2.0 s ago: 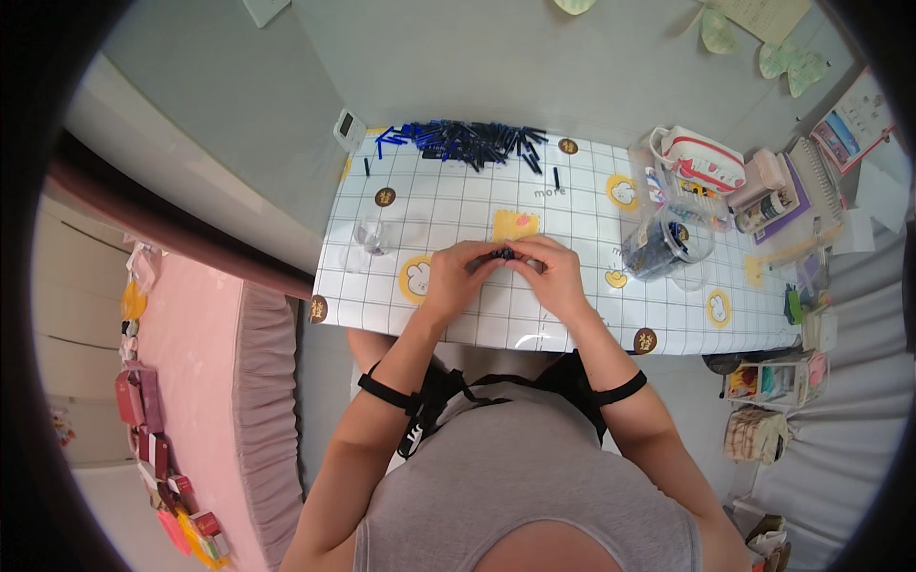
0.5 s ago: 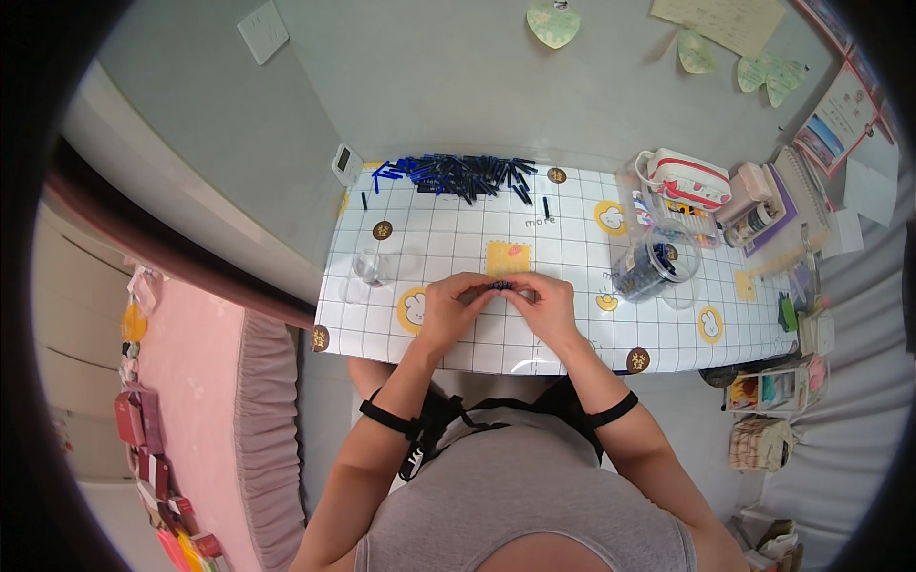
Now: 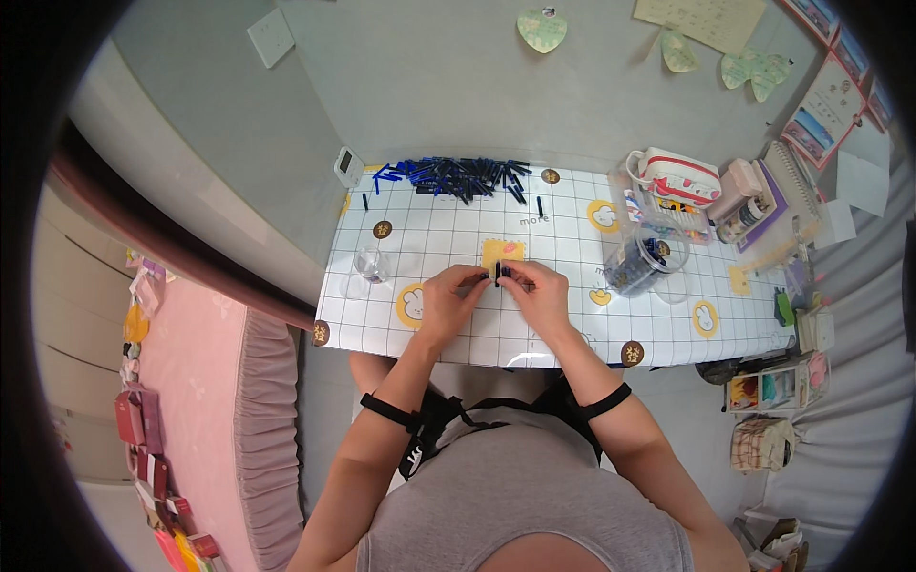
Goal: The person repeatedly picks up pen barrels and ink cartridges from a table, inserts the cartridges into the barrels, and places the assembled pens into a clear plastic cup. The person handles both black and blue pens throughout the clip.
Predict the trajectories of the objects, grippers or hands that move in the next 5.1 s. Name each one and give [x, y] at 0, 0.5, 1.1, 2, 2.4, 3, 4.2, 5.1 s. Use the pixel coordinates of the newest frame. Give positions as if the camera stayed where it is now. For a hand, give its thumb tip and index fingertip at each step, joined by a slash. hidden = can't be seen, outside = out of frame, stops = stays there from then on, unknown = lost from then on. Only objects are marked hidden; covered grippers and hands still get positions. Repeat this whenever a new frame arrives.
bunch of dark ink cartridges: [499, 273] [503, 285] [565, 288] [672, 239] hidden hidden hidden hidden
dark ink cartridge: [497, 273] [503, 269] [503, 269] [503, 269] [501, 269] [499, 269] [486, 264] [479, 257]
bunch of dark ink cartridges: hidden hidden hidden hidden hidden hidden [515, 199] [524, 270]
left hand: [484, 282]/[482, 271] [496, 292]/[498, 278] [554, 294]/[562, 280] [666, 243]/[672, 226] [539, 212]/[539, 199] [502, 276]/[490, 273] [485, 272]/[482, 266] [474, 265]/[474, 257]
right hand: [501, 281]/[505, 263] [506, 293]/[507, 274] [566, 296]/[570, 277] [679, 247]/[683, 232] [658, 246]/[658, 229] [538, 217]/[546, 211] [512, 206]/[519, 202] [531, 279]/[528, 261]

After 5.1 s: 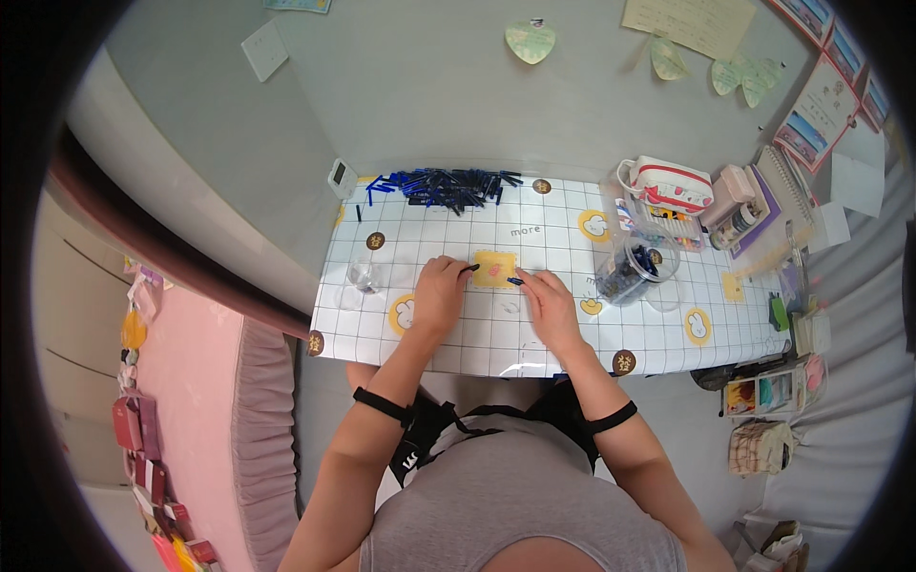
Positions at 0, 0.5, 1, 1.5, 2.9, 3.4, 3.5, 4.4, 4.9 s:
dark ink cartridge: [471, 267] [486, 288] hidden hidden hidden hidden hidden hidden hidden
bunch of dark ink cartridges: [515, 280] [490, 296] [497, 297] [495, 296] [495, 300] [501, 303] [502, 305] [491, 300] [494, 299]
left hand: [466, 275]/[466, 267] [482, 295]/[482, 285] [489, 308]/[488, 295] [489, 306]/[489, 293] [493, 307]/[494, 294] [497, 312]/[498, 297] [498, 313]/[501, 299] [493, 307]/[491, 296] [489, 308]/[489, 294]
right hand: [522, 289]/[519, 271] [491, 302]/[496, 293] [498, 300]/[504, 287] [497, 303]/[503, 292] [496, 308]/[501, 294] [497, 315]/[496, 284] [498, 318]/[497, 283] [497, 305]/[496, 293] [499, 306]/[501, 293]

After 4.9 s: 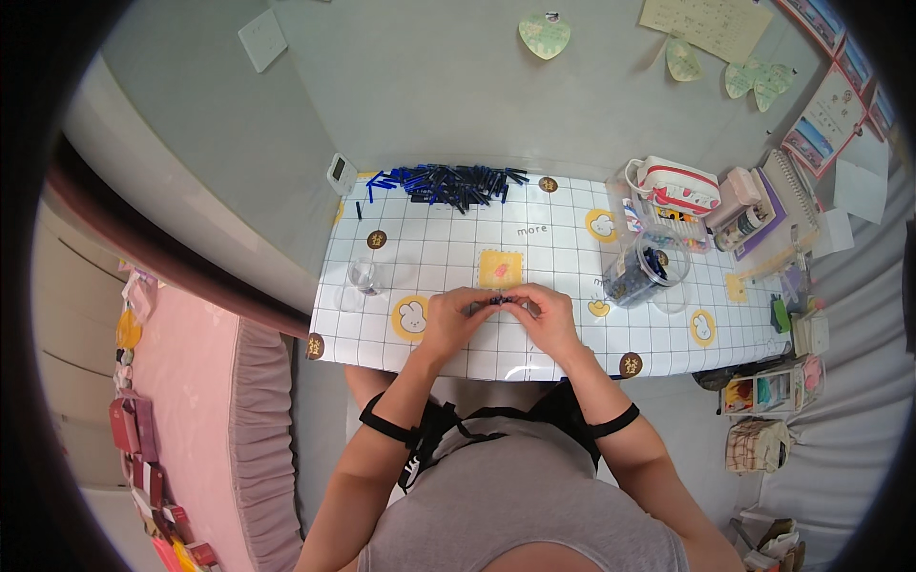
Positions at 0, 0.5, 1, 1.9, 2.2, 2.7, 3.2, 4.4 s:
bunch of dark ink cartridges: [499, 300] [503, 302] [610, 275] hidden hidden hidden hidden hidden
handful of blue and black cartridges: [396, 180] [396, 180] [396, 180] [396, 180] [396, 180] [400, 180] [387, 181] [432, 216]
left hand: [494, 309]/[494, 295] [496, 309]/[499, 297] [598, 284]/[614, 261] [573, 216]/[568, 173] [470, 238]/[445, 205] [452, 257]/[436, 222] [439, 264]/[422, 230] [441, 236]/[425, 216]
right hand: [504, 307]/[507, 294] [505, 308]/[505, 297] [609, 285]/[618, 266] [620, 250]/[632, 220] [496, 266]/[514, 221] [424, 199]/[426, 173] [375, 204]/[368, 174] [456, 236]/[438, 216]

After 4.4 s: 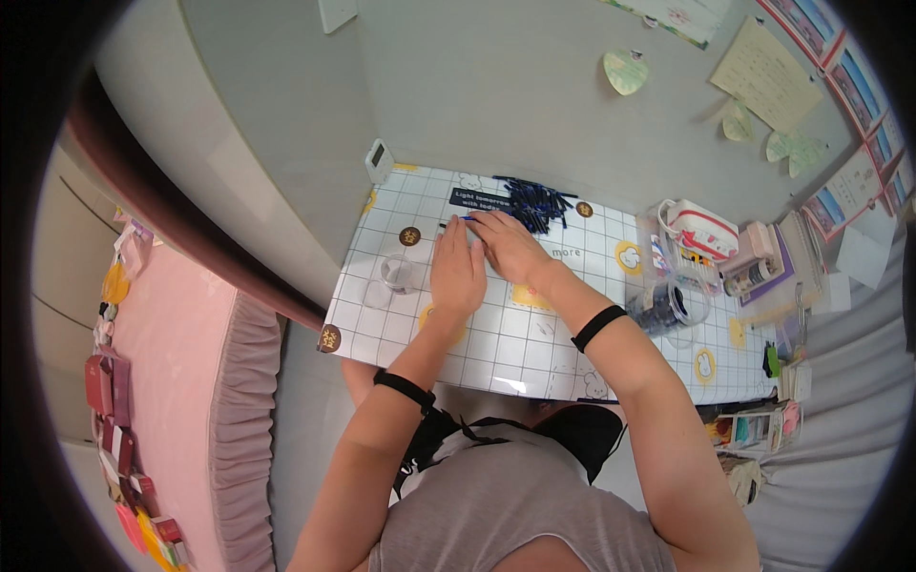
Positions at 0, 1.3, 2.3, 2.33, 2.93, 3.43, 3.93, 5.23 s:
handful of blue and black cartridges: [471, 222] [532, 267] stops
bunch of blue ink cartridges: hidden hidden hidden hidden [529, 293] [544, 295] [521, 311] [486, 293]
left hand: [475, 243]/[460, 220] [518, 310]/[524, 287] [506, 304]/[513, 297] [506, 304]/[513, 297] [508, 300]/[511, 295] [540, 306]/[537, 301] [521, 321]/[523, 316] [486, 300]/[483, 291]
right hand: [486, 245]/[471, 222] [553, 317]/[555, 297] [530, 299]/[529, 284] [531, 298]/[529, 284] [541, 299]/[543, 290] [542, 305]/[544, 297] [529, 321]/[533, 312] [521, 279]/[520, 271]

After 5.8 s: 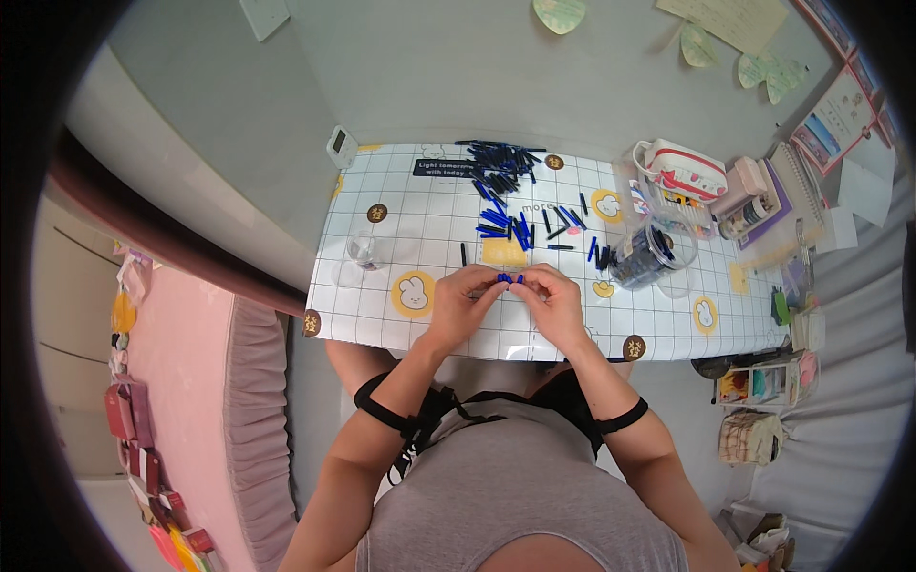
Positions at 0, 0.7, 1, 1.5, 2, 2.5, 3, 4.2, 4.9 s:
bunch of blue ink cartridges: [510, 277] [505, 282] [507, 285] [506, 287] [475, 291] [374, 244] [363, 244] stops
left hand: [502, 286]/[502, 275] [499, 290]/[499, 275] [499, 290]/[500, 277] [500, 295]/[501, 283] [470, 296]/[471, 282] [371, 253]/[366, 239] [372, 246]/[356, 221] [493, 253]/[499, 236] [501, 261]/[504, 251]
right hand: [510, 288]/[514, 278] [507, 296]/[508, 277] [508, 295]/[510, 279] [508, 297]/[512, 284] [479, 299]/[482, 287] [381, 249]/[380, 240] [386, 245]/[376, 219] [523, 255]/[531, 239] [538, 249]/[539, 238]

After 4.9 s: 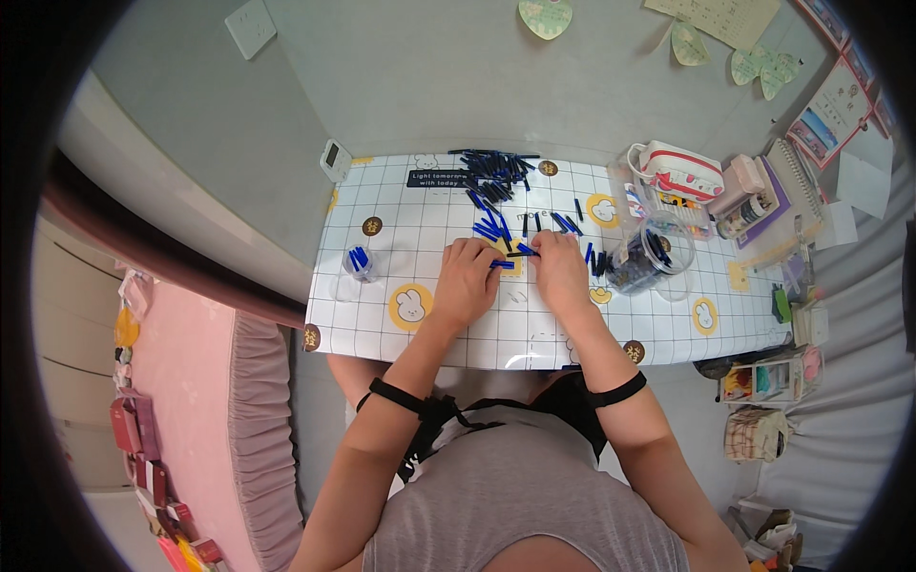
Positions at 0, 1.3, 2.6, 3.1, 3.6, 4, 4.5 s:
bunch of blue ink cartridges: [502, 265] [510, 273] [519, 275] [519, 271] [524, 271] [519, 277] [523, 281]
few blue ink cartridges: [527, 250] [558, 315] [555, 274] [557, 283] [557, 276] [553, 265] [537, 280]
left hand: [497, 270]/[500, 260] [506, 278]/[506, 271] [517, 284]/[504, 275] [517, 280]/[506, 274] [521, 276]/[515, 271] [519, 284]/[515, 276] [521, 290]/[519, 281]
right hand: [534, 257]/[535, 245] [568, 313]/[568, 306] [567, 277]/[568, 271] [570, 295]/[570, 289] [555, 289]/[555, 277] [552, 274]/[552, 261] [533, 288]/[536, 279]

